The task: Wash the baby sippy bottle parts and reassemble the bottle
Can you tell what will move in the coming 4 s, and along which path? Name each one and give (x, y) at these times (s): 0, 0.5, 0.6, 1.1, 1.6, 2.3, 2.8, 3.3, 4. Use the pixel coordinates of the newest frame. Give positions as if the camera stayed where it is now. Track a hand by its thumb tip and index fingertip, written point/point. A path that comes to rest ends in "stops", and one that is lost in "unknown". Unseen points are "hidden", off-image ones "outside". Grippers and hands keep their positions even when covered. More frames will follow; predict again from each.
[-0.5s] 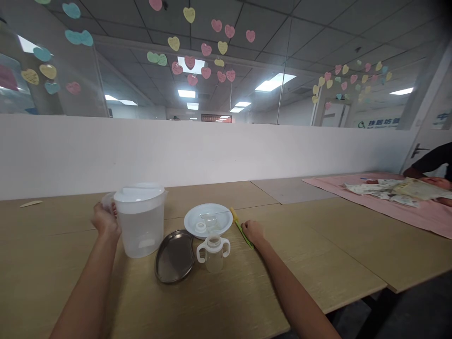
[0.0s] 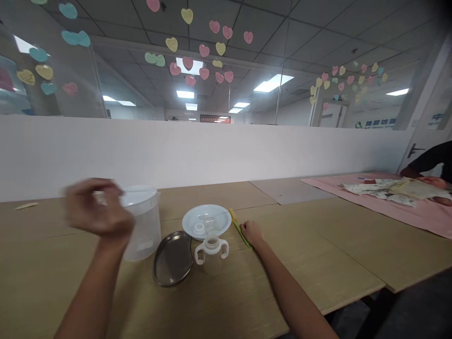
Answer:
yellow sponge brush with green handle: (238, 227) (238, 227) (238, 227) (237, 226) (255, 208) (230, 207) (232, 207) (225, 218) (226, 213)
weighted straw with round disc: hidden hidden hidden hidden (204, 199) (210, 199) (200, 200) (198, 201) (174, 255)
left hand: (114, 188)/(115, 183) (204, 224)/(205, 225) (205, 226)/(207, 227) (203, 217)/(203, 219) (207, 197)/(207, 196) (212, 198)/(216, 204) (204, 190)/(208, 193) (203, 190)/(209, 191) (182, 235)/(174, 241)
right hand: (242, 224)/(245, 231) (242, 224)/(244, 230) (241, 224)/(244, 230) (237, 225)/(242, 231) (255, 213)/(252, 218) (234, 218)/(233, 220) (235, 216)/(234, 211) (230, 222)/(231, 225) (232, 220)/(235, 225)

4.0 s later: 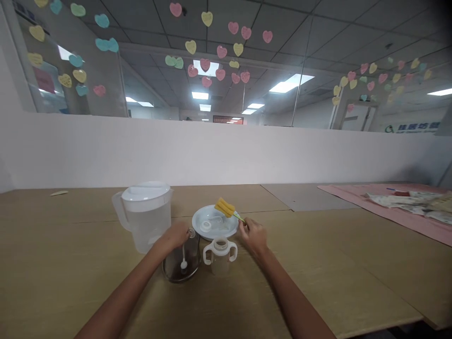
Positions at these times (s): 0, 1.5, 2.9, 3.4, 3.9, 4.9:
weighted straw with round disc: (184, 251) (175, 245) stops
clear dome bottle cap: (217, 222) (217, 205) (230, 202) (230, 202) (233, 200) (226, 203)
left hand: (192, 232)/(184, 237) (216, 202)/(213, 199) (232, 206)/(228, 195) (230, 203)/(227, 193) (234, 205)/(229, 195) (228, 204)/(222, 192)

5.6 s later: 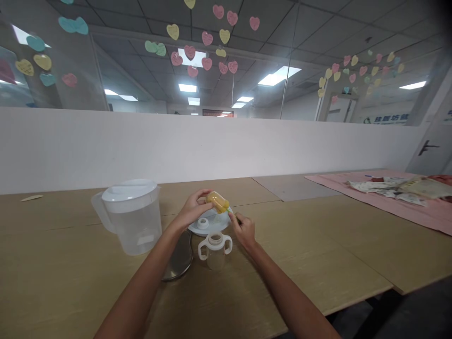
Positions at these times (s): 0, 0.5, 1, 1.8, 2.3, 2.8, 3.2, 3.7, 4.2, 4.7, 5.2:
yellow sponge brush with green handle: (230, 210) (222, 220) (224, 215) (228, 212) (229, 211) (229, 211) (229, 211) (230, 211) (230, 211) (229, 209) (231, 207)
clear dome bottle cap: (215, 200) (209, 213) (206, 206) (183, 235) (179, 233) (179, 233) (179, 233) hidden hidden hidden hidden
clear silicone nipple: hidden hidden hidden (213, 225) (213, 225) (213, 224) (214, 225) (207, 206) (206, 202) (209, 202) (210, 207)
left hand: (216, 204)/(215, 193) (218, 213)/(218, 204) (212, 207)/(208, 201) (192, 226)/(197, 212) (217, 227)/(215, 231) (217, 226)/(214, 232) (217, 227)/(212, 234) (210, 212)/(210, 210) (207, 205)/(208, 204) (207, 206)/(211, 207) (207, 207)/(212, 207)
right hand: (230, 215)/(234, 227) (224, 222)/(230, 230) (227, 219)/(233, 226) (229, 217)/(236, 224) (230, 216)/(236, 223) (230, 217)/(236, 224) (230, 216)/(236, 223) (231, 216)/(237, 224) (231, 215)/(236, 223) (229, 214)/(235, 222) (231, 211)/(238, 221)

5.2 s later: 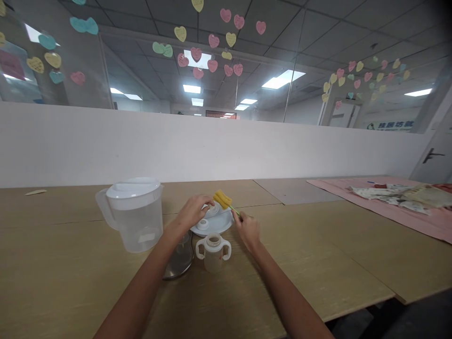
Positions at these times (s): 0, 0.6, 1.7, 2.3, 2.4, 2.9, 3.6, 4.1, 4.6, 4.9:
clear silicone nipple: (212, 207) (206, 202) (202, 201) (181, 245) (180, 251) stops
white screw collar ring: (203, 224) (203, 224) (203, 224) (203, 224) (203, 224) (202, 221) (205, 213) (213, 198) (212, 200) (217, 203)
left hand: (209, 207)/(215, 207) (209, 203)/(209, 204) (206, 196)/(199, 209) (180, 241)/(183, 239) (181, 244)/(183, 241) (205, 218)/(199, 224) (207, 215)/(205, 208) (213, 205)/(216, 193) (210, 206)/(215, 194) (214, 210)/(220, 197)

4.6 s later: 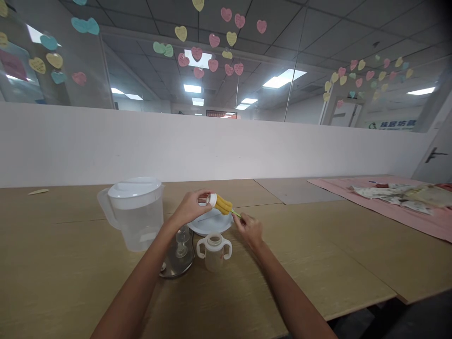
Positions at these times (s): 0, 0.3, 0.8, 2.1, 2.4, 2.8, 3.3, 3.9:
white screw collar ring: (213, 200) (217, 202) (219, 203) (217, 201) (210, 199) (210, 202) (183, 232) (181, 251)
left hand: (211, 205)/(216, 194) (215, 209)/(221, 196) (215, 210)/(223, 197) (211, 209)/(221, 194) (208, 206)/(215, 191) (212, 208)/(216, 186) (192, 230)/(193, 219) (218, 235)/(214, 224)

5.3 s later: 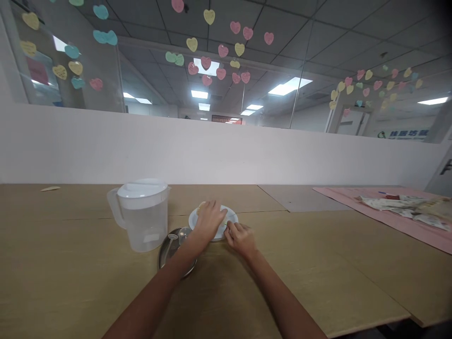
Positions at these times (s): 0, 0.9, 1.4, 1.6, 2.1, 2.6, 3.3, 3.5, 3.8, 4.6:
yellow sponge brush with green handle: (225, 224) (246, 226) (246, 233) (246, 236) (246, 236) (246, 236) (246, 236) (246, 236) (246, 236) hidden
clear sippy bottle with white handles: (215, 224) (236, 246) (225, 250) (223, 256) stops
weighted straw with round disc: (169, 248) (169, 248) (169, 248) (169, 248) (168, 258) (171, 253) (198, 233) stops
thin wire straw brush: (210, 222) (210, 222) (210, 222) (210, 222) (215, 220) (225, 223) (214, 217) (209, 214) (200, 204) (197, 216)
left hand: (217, 215)/(223, 213) (247, 247)/(244, 216) (227, 245)/(225, 220) (184, 230)/(185, 232) (172, 243)/(174, 244) (166, 243)/(171, 238) (208, 231)/(211, 226) stops
right hand: (231, 226)/(230, 227) (249, 230)/(250, 231) unknown

